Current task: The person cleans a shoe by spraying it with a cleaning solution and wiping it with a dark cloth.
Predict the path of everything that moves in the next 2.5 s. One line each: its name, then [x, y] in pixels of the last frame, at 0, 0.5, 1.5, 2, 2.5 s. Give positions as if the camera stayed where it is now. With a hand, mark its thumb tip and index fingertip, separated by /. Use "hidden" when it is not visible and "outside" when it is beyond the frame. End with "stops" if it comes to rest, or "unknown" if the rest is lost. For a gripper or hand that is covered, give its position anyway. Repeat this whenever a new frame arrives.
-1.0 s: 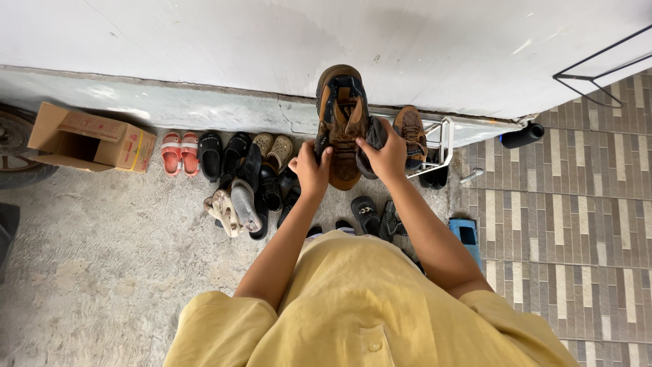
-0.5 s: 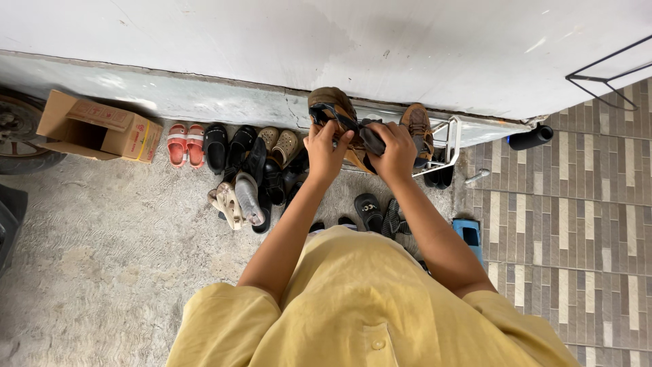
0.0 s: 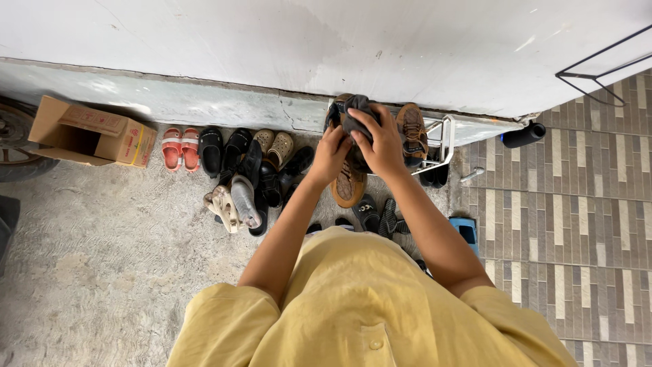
brown hiking shoe: [346, 153] [340, 149] [323, 129] [323, 124] [341, 130]
dark cloth: [358, 119] [352, 129] [359, 139] [366, 134] [371, 134]
left hand: [350, 139]/[348, 134] [333, 126]/[337, 130] [317, 136]/[327, 133] [320, 132]/[327, 134] [338, 141]/[340, 144]
right hand: [352, 134]/[353, 114] [345, 140]/[347, 122] [352, 157]/[348, 134] [359, 146]/[368, 122] [367, 141]/[372, 124]

